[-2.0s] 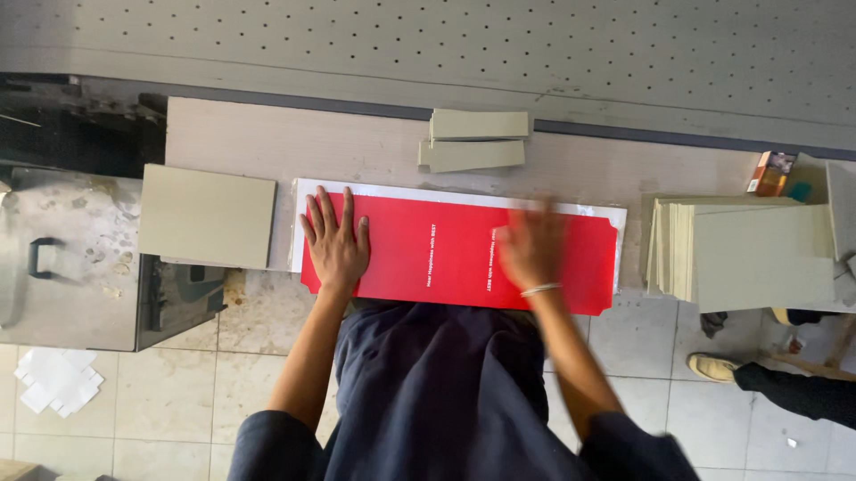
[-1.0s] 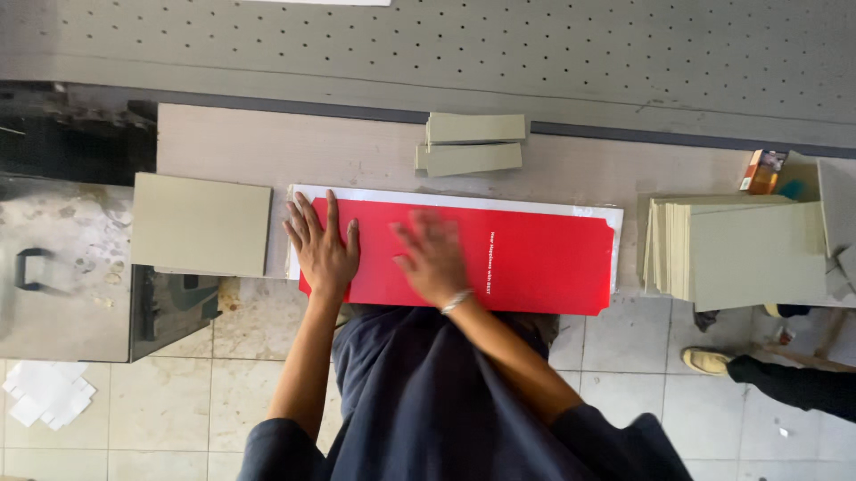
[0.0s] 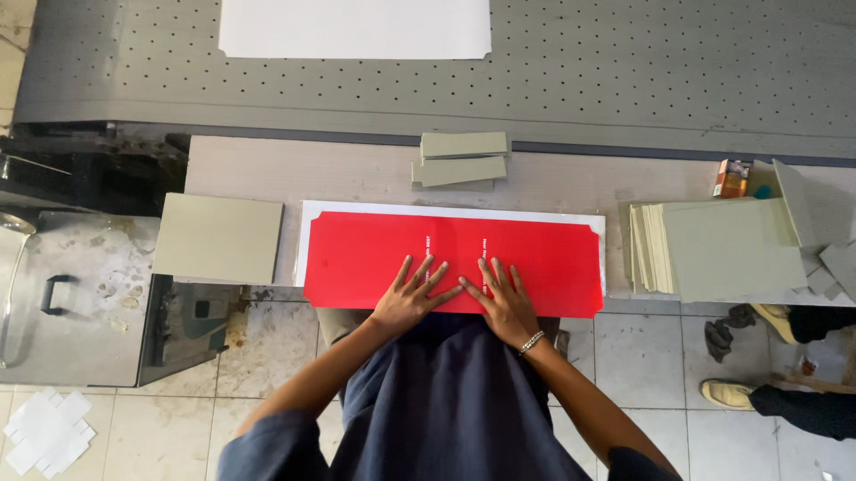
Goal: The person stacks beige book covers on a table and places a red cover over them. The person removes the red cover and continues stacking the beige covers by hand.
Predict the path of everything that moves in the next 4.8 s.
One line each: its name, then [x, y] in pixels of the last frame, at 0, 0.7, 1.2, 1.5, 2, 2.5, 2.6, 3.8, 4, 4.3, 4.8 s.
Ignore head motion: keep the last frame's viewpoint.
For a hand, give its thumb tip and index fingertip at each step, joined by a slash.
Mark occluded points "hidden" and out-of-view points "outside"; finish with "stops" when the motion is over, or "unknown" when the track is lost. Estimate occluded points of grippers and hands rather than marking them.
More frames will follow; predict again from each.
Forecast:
red cover with beige boards on its white back: [453, 265] [456, 218] [432, 190] [288, 122] [585, 33] stops
large beige cover board: [734, 249] [734, 249] [734, 249] [734, 249] [734, 249] [734, 249] [734, 249] [737, 258] [740, 256] [554, 273] [527, 267]
left hand: [440, 295]/[459, 288] [309, 221]/[306, 210] [262, 215]/[254, 202] [113, 116]/[89, 107] [291, 172]/[281, 160] [374, 276]/[373, 255] [378, 277]/[375, 252] [380, 285]/[374, 258] [378, 282]/[373, 256] stops
right hand: [483, 302]/[460, 280] [613, 236]/[617, 226] [605, 208]/[613, 197] [498, 117]/[508, 108] [391, 176]/[389, 167] [550, 260]/[559, 266] [619, 256]/[630, 258] [756, 316]/[716, 267] [753, 284]/[724, 258] [545, 301]/[521, 280] [517, 295]/[490, 278]

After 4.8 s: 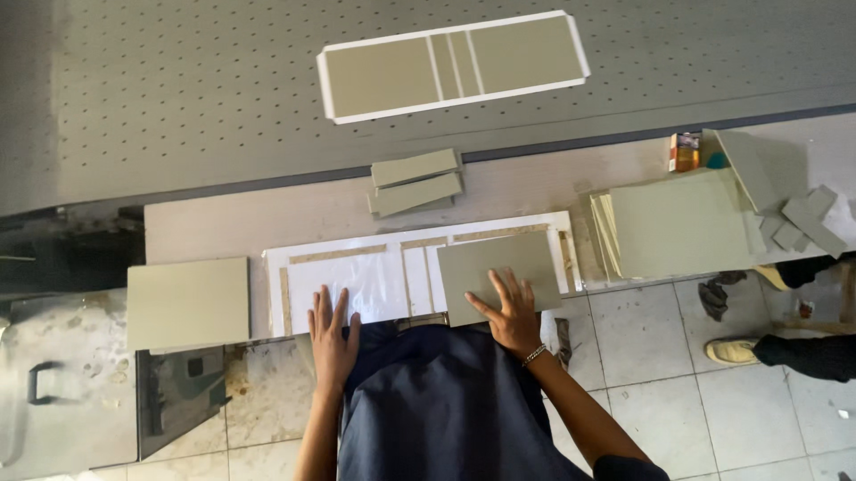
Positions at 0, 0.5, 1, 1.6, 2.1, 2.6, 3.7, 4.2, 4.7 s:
large beige cover board: [189, 303] [189, 303] [189, 303] [190, 301] [194, 317] [342, 306] [344, 297] stops
narrow beige spine strip: [419, 194] [419, 194] [419, 194] [419, 194] [419, 194] [419, 194] [417, 192] [371, 225] [411, 278]
narrow beige spine strip: [415, 167] [415, 167] [415, 167] [415, 167] [415, 167] [415, 167] [411, 169] [456, 169] [441, 281]
left hand: [357, 316]/[347, 290] [360, 315]/[348, 289] [353, 316]/[340, 291] [224, 358]/[219, 306] [195, 352]/[203, 311] [370, 342]/[380, 326] [382, 212]/[397, 196] [379, 272]/[370, 237] [429, 321]/[417, 288]
right hand: [495, 307]/[464, 296] [506, 303]/[480, 289] [507, 308]/[479, 287] [484, 327]/[481, 288] [483, 323]/[484, 290] [474, 324]/[476, 291] [436, 177]/[425, 158] [463, 194]/[470, 162] [440, 318]/[445, 288]

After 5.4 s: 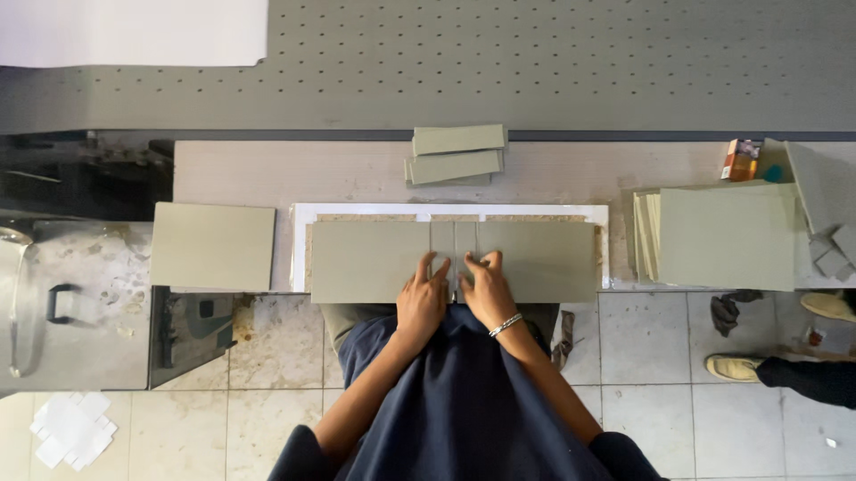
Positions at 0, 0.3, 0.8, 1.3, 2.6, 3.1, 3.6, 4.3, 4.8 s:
red cover sheet with white back: [127, 32] [127, 32] [127, 32] [127, 32] outside [104, 113] [431, 99] [451, 250] [478, 268]
left hand: [443, 286]/[448, 264] [446, 286]/[448, 256] [437, 260]/[447, 248] [432, 258]/[426, 231] [381, 244]/[376, 219] [398, 233]/[366, 200] [310, 174]/[291, 163] [243, 248]/[244, 229] [296, 257]/[296, 231]
right hand: [460, 277]/[467, 257] [471, 267]/[475, 240] [464, 263]/[468, 233] [514, 259]/[578, 224] [472, 72]/[453, 34] [338, 33]/[304, 14] unknown

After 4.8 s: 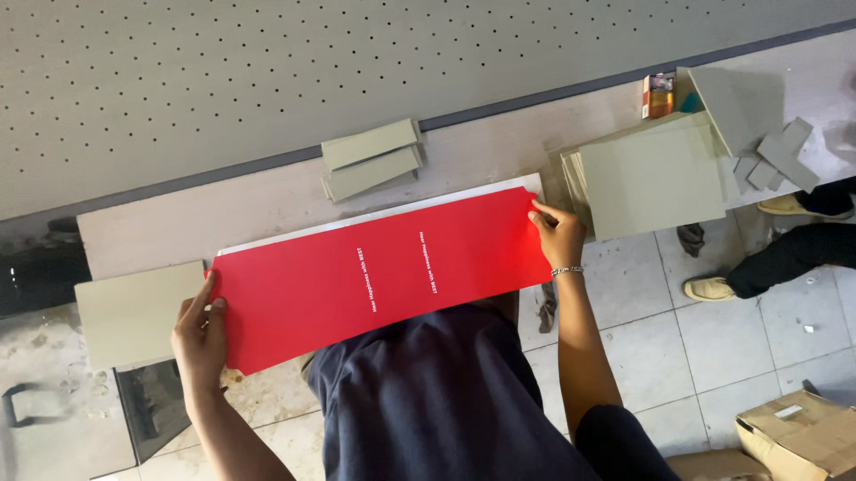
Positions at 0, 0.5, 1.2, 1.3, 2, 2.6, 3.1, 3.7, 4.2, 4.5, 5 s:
red cover sheet with white back: [388, 274] [392, 271] [395, 269] [396, 273] [393, 272] [394, 266] [408, 259] [391, 267] stops
left hand: [216, 302]/[211, 275] [222, 301]/[220, 276] [235, 306]/[236, 274] [239, 305]/[239, 272] [235, 300]/[240, 265] [247, 291]/[239, 259] [340, 256]/[321, 235] [292, 258]/[259, 234] [377, 264]/[373, 239] [357, 299]/[345, 267] [377, 304]/[400, 293]
right hand: [531, 214]/[533, 201] [530, 216]/[531, 201] [526, 215]/[530, 199] [528, 215]/[532, 199] [529, 215]/[532, 200] [529, 212]/[532, 200] [532, 211]/[534, 198] [402, 245]/[405, 212] [485, 212]/[508, 174] [441, 275]/[442, 226] [431, 287]/[396, 280]

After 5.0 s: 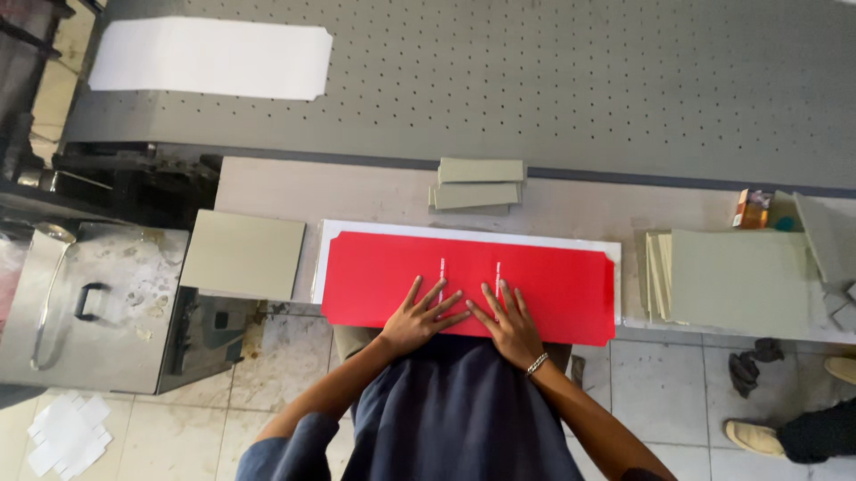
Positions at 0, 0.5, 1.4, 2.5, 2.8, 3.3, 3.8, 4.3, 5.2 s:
red cover sheet with white back: [469, 287] [478, 223] [836, 100] [836, 100] [836, 100] [836, 100] [836, 100] hidden hidden
large beige cover board: hidden [572, 230] outside outside outside outside outside hidden hidden
large beige cover board: hidden [385, 217] [768, 93] [768, 93] [768, 93] [768, 93] [768, 93] hidden hidden
narrow beige spine strip: hidden [467, 222] [832, 97] [832, 97] [832, 97] [832, 97] [832, 97] hidden hidden
narrow beige spine strip: hidden [493, 223] [854, 99] [854, 99] [854, 99] [854, 99] [854, 99] hidden hidden
large beige cover board: [740, 281] [740, 281] [740, 281] [736, 286] [585, 302] [554, 298] [551, 293] [544, 292] [544, 292]
large beige cover board: [242, 254] [242, 254] [242, 254] [242, 254] [242, 254] [242, 254] [242, 254] [232, 259] [333, 271]
left hand: [443, 317]/[468, 314] [328, 218]/[325, 202] [399, 267]/[388, 242] [405, 298]/[393, 261] [413, 294]/[401, 261] [414, 291]/[400, 258] [408, 289]/[397, 258] [277, 296]/[277, 260] [317, 313]/[340, 286]
right hand: [493, 320]/[466, 301] [628, 242]/[641, 233] [532, 293]/[538, 272] [736, 322]/[727, 293] [572, 327]/[550, 308] [535, 323]/[512, 308] [536, 325]/[511, 303] [517, 335]/[508, 302] [519, 340]/[518, 311]

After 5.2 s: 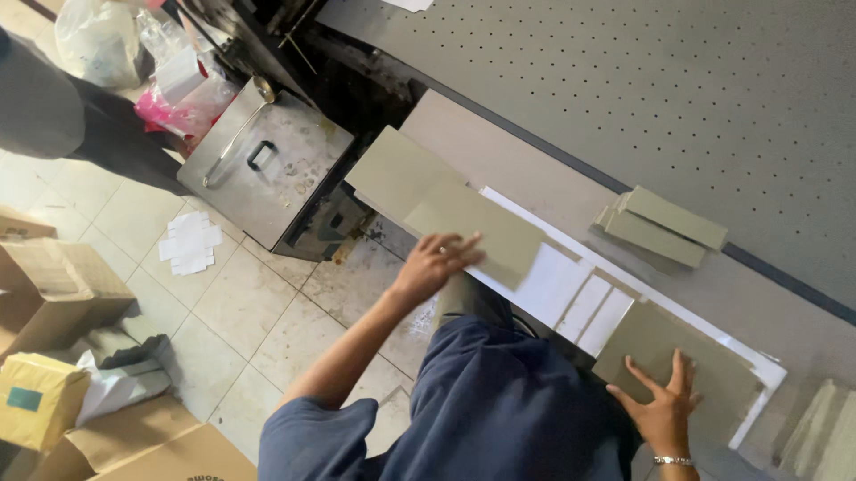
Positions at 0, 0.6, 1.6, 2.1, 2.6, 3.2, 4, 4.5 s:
large beige cover board: [476, 232] [517, 270] [523, 266] stops
narrow beige spine strip: [655, 238] [655, 238] [651, 235] [648, 228] [645, 213] [597, 262] [584, 302] [585, 300]
narrow beige spine strip: [675, 218] [675, 218] [669, 211] [662, 208] [681, 219] [693, 245] [603, 316] [608, 316]
left hand: [445, 260]/[481, 249] [491, 314]/[514, 304] [615, 236]/[651, 219] [600, 219]/[631, 211] [592, 218]/[622, 202] [578, 296]/[598, 267] [576, 335]/[593, 311] [574, 321]/[595, 307]
right hand: [609, 392]/[624, 365] [605, 386]/[621, 359] [693, 244]/[711, 212] [698, 231]/[697, 213] [681, 238]/[697, 214] [706, 284]/[708, 273] [577, 356]/[588, 333] [584, 351]/[597, 328]

